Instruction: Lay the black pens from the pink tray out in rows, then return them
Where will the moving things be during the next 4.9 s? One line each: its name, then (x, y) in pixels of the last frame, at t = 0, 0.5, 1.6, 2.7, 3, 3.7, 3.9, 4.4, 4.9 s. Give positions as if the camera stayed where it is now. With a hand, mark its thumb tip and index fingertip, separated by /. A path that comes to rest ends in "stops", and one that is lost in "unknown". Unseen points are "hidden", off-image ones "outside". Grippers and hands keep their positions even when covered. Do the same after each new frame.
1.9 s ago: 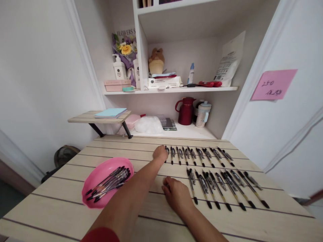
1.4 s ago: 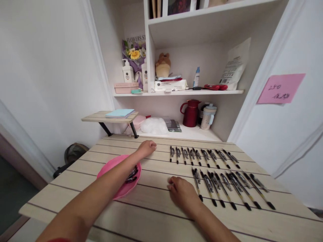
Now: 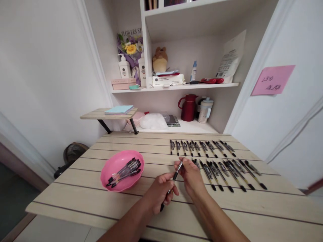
black pen: (171, 188) (174, 190) (175, 192) (177, 184) (181, 170) (179, 174) stops
clear and black pen cap: (179, 166) (188, 158) (190, 163) stops
left hand: (177, 183)/(180, 176) (180, 181)/(182, 178) (182, 185)/(178, 184) (185, 176)/(180, 175) (187, 169)/(182, 169) (183, 163)/(185, 169) stops
right hand: (186, 157)/(182, 157) (187, 159)/(188, 161) (182, 168)/(182, 176) (182, 160)/(183, 167) (185, 157)/(187, 162) (186, 154)/(185, 159) (185, 155)/(185, 159) (186, 155)/(184, 156) (186, 154)/(185, 156)

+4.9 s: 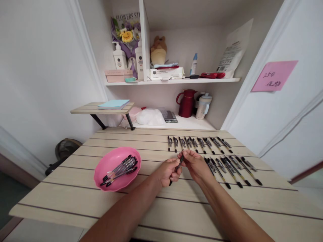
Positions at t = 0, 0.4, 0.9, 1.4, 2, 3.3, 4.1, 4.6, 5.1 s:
black pen: (177, 169) (175, 170) (178, 172) (179, 173) (183, 171) (186, 170) stops
left hand: (182, 160)/(184, 167) (179, 161)/(181, 163) (182, 166)/(180, 166) (182, 166)/(181, 168) (183, 166)/(184, 165) (184, 162)/(184, 160) (181, 160)/(180, 156) (122, 167)/(121, 165) (116, 166)/(118, 164)
right hand: (184, 151)/(183, 153) (191, 152)/(192, 152) (193, 169)/(191, 171) (190, 167)/(192, 169) (198, 174)/(199, 177) (193, 167)/(194, 169) (200, 175)/(203, 181) (188, 182)/(192, 187) (187, 173)/(189, 177)

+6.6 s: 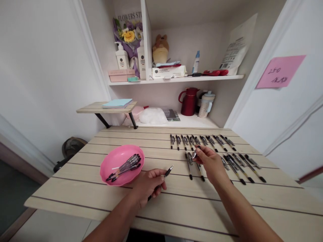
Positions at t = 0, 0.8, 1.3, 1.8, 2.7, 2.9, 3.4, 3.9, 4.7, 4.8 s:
black pen: (160, 183) (165, 180) (166, 181) (168, 182) (173, 173) (172, 180) (171, 177) (168, 173) (172, 172) (172, 171)
clear and black pen cap: (195, 153) (183, 156) stops
left hand: (166, 179)/(168, 175) (171, 176)/(172, 176) (172, 177)/(174, 177) (173, 179)/(175, 178) (178, 169)/(178, 175) (178, 169)/(181, 174) (176, 170)/(180, 174) (174, 165)/(174, 165) (177, 164)/(176, 167) (176, 163)/(176, 166)
right hand: (196, 148)/(194, 147) (184, 152)/(183, 153) (189, 168)/(195, 171) (191, 170)/(194, 174) (181, 159)/(180, 165) (184, 158)/(178, 159) (188, 155)/(185, 155) (187, 162)/(186, 162) (185, 165)/(187, 166) (187, 166)/(189, 168)

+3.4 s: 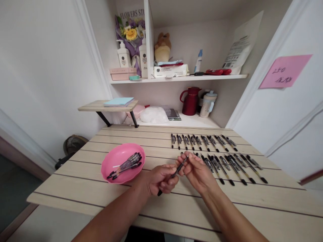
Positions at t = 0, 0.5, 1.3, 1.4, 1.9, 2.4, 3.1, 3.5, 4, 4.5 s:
black pen: (173, 176) (167, 172) (170, 170) (170, 170) (177, 165) (179, 164) stops
left hand: (177, 169)/(181, 173) (175, 164)/(175, 164) (177, 163)/(177, 166) (177, 162)/(176, 165) (179, 158)/(178, 155) (179, 158)/(178, 155) (179, 157)/(179, 156) (175, 153)/(175, 151) (132, 154)/(131, 152) (126, 160)/(124, 163)
right hand: (190, 154)/(186, 154) (188, 161)/(187, 161) (186, 164)/(188, 166) (188, 165)/(190, 167) (187, 164)/(190, 167) (186, 163)/(189, 167) (188, 165)/(191, 168) (187, 177)/(189, 183) (176, 168)/(183, 172) (182, 168)/(184, 173)

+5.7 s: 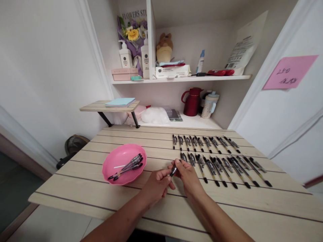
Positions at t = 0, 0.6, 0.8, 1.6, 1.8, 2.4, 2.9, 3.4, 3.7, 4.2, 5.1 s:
black pen: (170, 176) (162, 181) (163, 181) (163, 180) (163, 180) (163, 181) (166, 180) (169, 176) (170, 176) (165, 180) (162, 182)
clear and black pen cap: (175, 169) (191, 154) (186, 150) (177, 158) stops
left hand: (173, 177)/(178, 175) (169, 173)/(171, 172) (169, 172)/(171, 171) (168, 173)/(170, 172) (169, 173)/(171, 172) (169, 173)/(171, 173) (172, 172)/(173, 174) (173, 174)/(175, 179) (173, 173)/(175, 179) (170, 168)/(174, 175) (166, 171)/(171, 175)
right hand: (177, 159)/(173, 165) (192, 149)/(189, 148) (184, 148)/(183, 147) (180, 150)/(180, 151) (187, 148)/(186, 151) (176, 158)/(177, 160) (175, 157)/(177, 166) (173, 163)/(175, 168) (174, 165)/(175, 170) (177, 162)/(174, 163) (184, 166)/(184, 170)

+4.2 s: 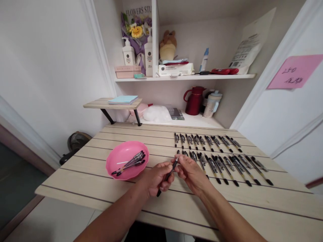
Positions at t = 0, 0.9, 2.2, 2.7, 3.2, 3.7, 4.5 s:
black pen: (168, 175) (164, 178) (164, 177) (170, 166) (172, 165) (174, 163) (175, 161)
left hand: (173, 164)/(176, 171) (169, 167)/(173, 171) (168, 165)/(171, 170) (175, 157)/(173, 159) (174, 157)/(174, 155) stops
right hand: (179, 158)/(176, 159) (185, 164)/(186, 167) (183, 163)/(186, 166) (184, 165)/(186, 169) (183, 161)/(185, 165) (188, 164)/(190, 168) (187, 174)/(190, 179)

